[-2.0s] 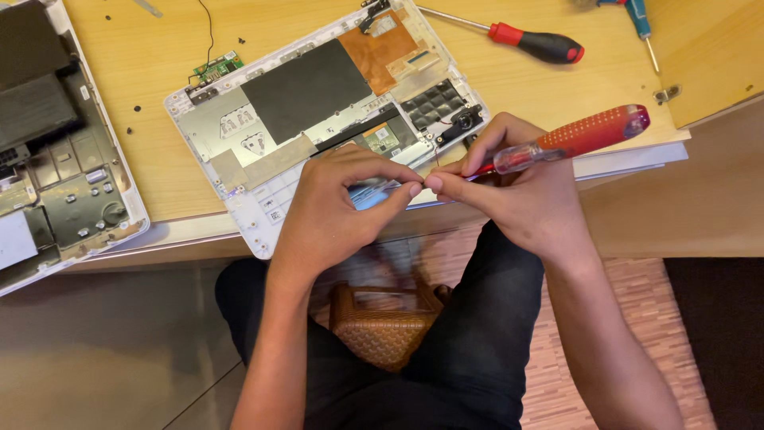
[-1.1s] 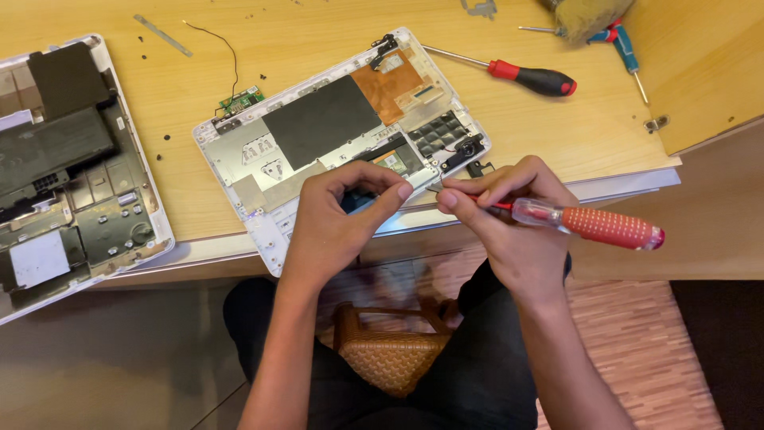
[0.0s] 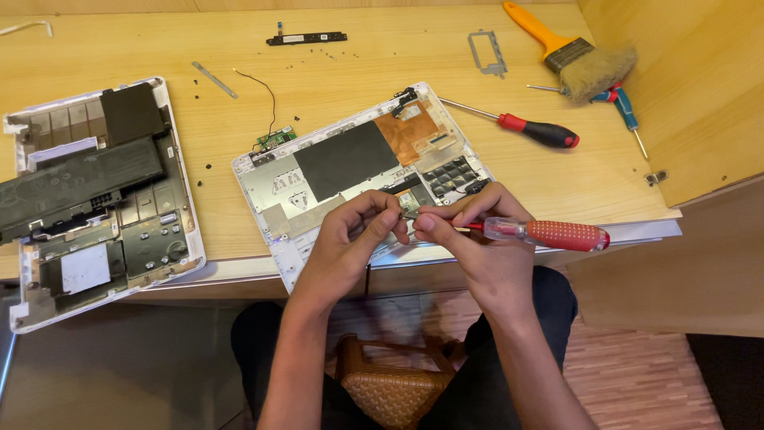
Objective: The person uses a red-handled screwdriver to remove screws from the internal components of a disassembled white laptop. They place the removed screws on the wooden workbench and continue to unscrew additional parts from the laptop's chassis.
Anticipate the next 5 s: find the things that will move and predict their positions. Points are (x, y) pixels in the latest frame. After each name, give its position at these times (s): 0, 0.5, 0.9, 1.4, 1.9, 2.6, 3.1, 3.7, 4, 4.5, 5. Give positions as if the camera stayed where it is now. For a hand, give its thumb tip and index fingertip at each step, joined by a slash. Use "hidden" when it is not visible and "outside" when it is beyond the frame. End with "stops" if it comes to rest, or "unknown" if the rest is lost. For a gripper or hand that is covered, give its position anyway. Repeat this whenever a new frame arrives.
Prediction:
red dotted-handle screwdriver with clear neck: (513, 231) (512, 231) (513, 233) (509, 233) (505, 229) (507, 235) (507, 244) (518, 234) (522, 236) (511, 264) (501, 288)
left hand: (394, 210)/(403, 217) (395, 210)/(404, 218) (399, 212)/(400, 225) (396, 209)/(405, 217) (388, 205)/(399, 214) (395, 211)/(406, 221) (399, 212)/(406, 219) (407, 214)/(413, 215) (407, 214)/(416, 204) (423, 231)/(421, 221) (422, 238)/(421, 232)
right hand: (424, 214)/(456, 224) (420, 216)/(455, 227) (422, 221)/(459, 227) (427, 217)/(456, 228) (414, 212)/(448, 225) (423, 219)/(457, 231) (412, 221)/(450, 233) (432, 214)/(464, 224) (438, 218)/(469, 227) (424, 236)/(458, 248) (415, 250)/(446, 266)

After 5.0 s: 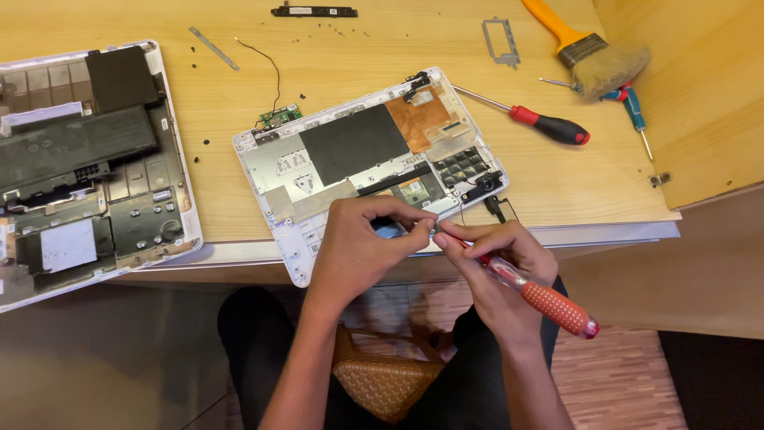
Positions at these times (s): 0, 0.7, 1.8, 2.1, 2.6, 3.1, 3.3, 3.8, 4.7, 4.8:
red dotted-handle screwdriver with clear neck: (516, 281) (536, 275) (512, 244) (527, 245) (546, 257) (536, 271) stops
tiny black screw: hidden hidden (422, 193) (416, 195) (431, 215) (430, 221) (431, 222) hidden hidden hidden
left hand: (436, 226)/(435, 220) (405, 193)/(419, 195) (419, 202)/(425, 193) (415, 196)/(425, 190) (430, 217)/(432, 212) (428, 221)/(433, 220) (426, 221)/(433, 221) (428, 219)/(433, 224) (434, 223)/(439, 225) (434, 224)/(438, 226)
right hand: (428, 238)/(460, 256) (451, 224)/(488, 248) (430, 197)/(463, 222) (438, 203)/(471, 224) (459, 217)/(493, 240) (451, 231)/(486, 251) (453, 227)/(488, 246) (457, 234)/(492, 250) (449, 238)/(486, 256) (450, 238)/(487, 256)

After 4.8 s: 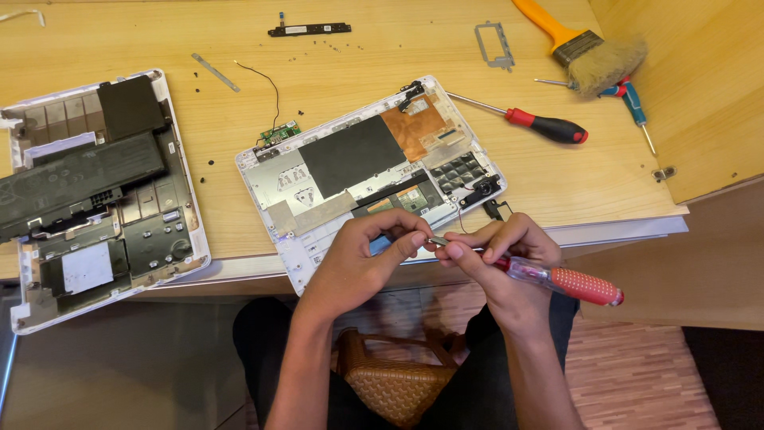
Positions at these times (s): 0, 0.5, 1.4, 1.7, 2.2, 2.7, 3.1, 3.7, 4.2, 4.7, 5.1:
red dotted-handle screwdriver with clear neck: (534, 272) (554, 255) (526, 283) (529, 293) (537, 389) (533, 368) (603, 307) (554, 308) (551, 314) (538, 319) (553, 343)
left hand: (428, 232)/(433, 234) (420, 218)/(426, 209) (433, 248)/(439, 242) (449, 242)/(451, 240) (453, 333)/(459, 333) (454, 327)/(453, 325) (499, 287)/(498, 285) (464, 300)/(460, 305) (458, 285)/(459, 292) (459, 295)/(463, 294) (423, 279)/(428, 286)
right hand: (446, 245)/(484, 262) (474, 219)/(506, 240) (452, 253)/(481, 263) (456, 258)/(485, 262) (467, 350)/(489, 361) (463, 344)/(484, 342) (523, 293)/(536, 283) (469, 314)/(501, 302) (470, 304)/(496, 300) (469, 311)/(489, 310) (470, 325)/(499, 321)

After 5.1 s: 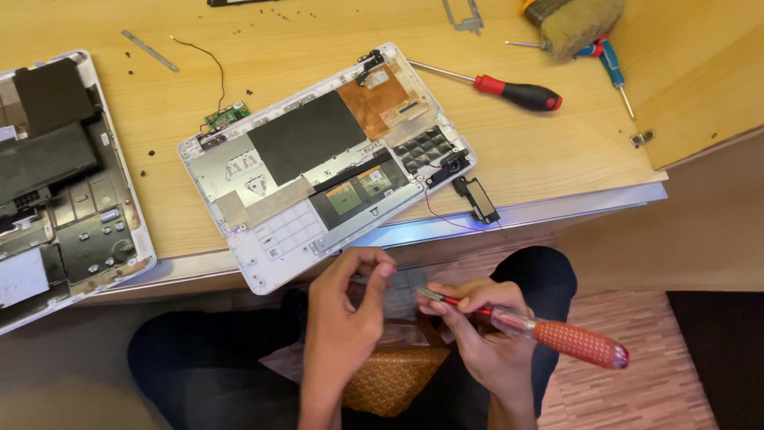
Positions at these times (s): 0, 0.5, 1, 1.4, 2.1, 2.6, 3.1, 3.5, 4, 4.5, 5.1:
red dotted-handle screwdriver with clear neck: (523, 325) (537, 301) (510, 290) (508, 294) (508, 290) (534, 304) (522, 308) (530, 309) (521, 301) (514, 294) (514, 290)
tiny black screw: hidden hidden (375, 287) (379, 290) (382, 292) (399, 299) (396, 300) (387, 301) (384, 299) (383, 300) (388, 303)
left hand: (386, 265)/(393, 272) (380, 285)/(379, 267) (376, 291)/(367, 274) (376, 292)/(373, 275) (381, 295)/(373, 274) (399, 308)/(386, 285) (396, 309)/(383, 285) (384, 305)/(374, 284) (379, 299)/(375, 273) (381, 302)/(378, 268) (387, 305)/(380, 277)
right hand: (439, 310)/(467, 305) (440, 303)/(473, 296) (411, 297)/(443, 286) (412, 297)/(445, 289) (415, 300)/(448, 288) (427, 306)/(461, 299) (420, 308)/(448, 302) (425, 308)/(456, 308) (418, 305)/(450, 303) (414, 298)/(445, 297) (416, 304)/(446, 296)

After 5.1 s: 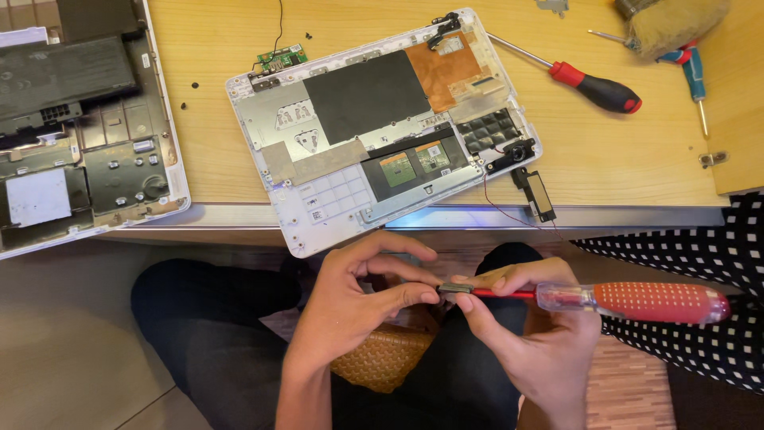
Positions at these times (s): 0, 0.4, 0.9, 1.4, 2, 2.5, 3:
red dotted-handle screwdriver with clear neck: (579, 297) (577, 297) (550, 328) (591, 375) (631, 362) (615, 373) (599, 362)
tiny black screw: (438, 289) (444, 283) (444, 294) hidden hidden hidden (455, 303)
left hand: (438, 291)/(431, 260) (440, 297)/(436, 263) (441, 299)/(442, 291) (454, 331)/(448, 319) (444, 302)/(449, 283) (448, 300)/(455, 285) (453, 308)/(458, 289)
right hand: (462, 294)/(499, 291) (464, 290)/(496, 291) (456, 317)/(475, 314) (463, 346)/(507, 353) (501, 331)/(547, 325) (496, 328)/(537, 331) (483, 324)/(528, 324)

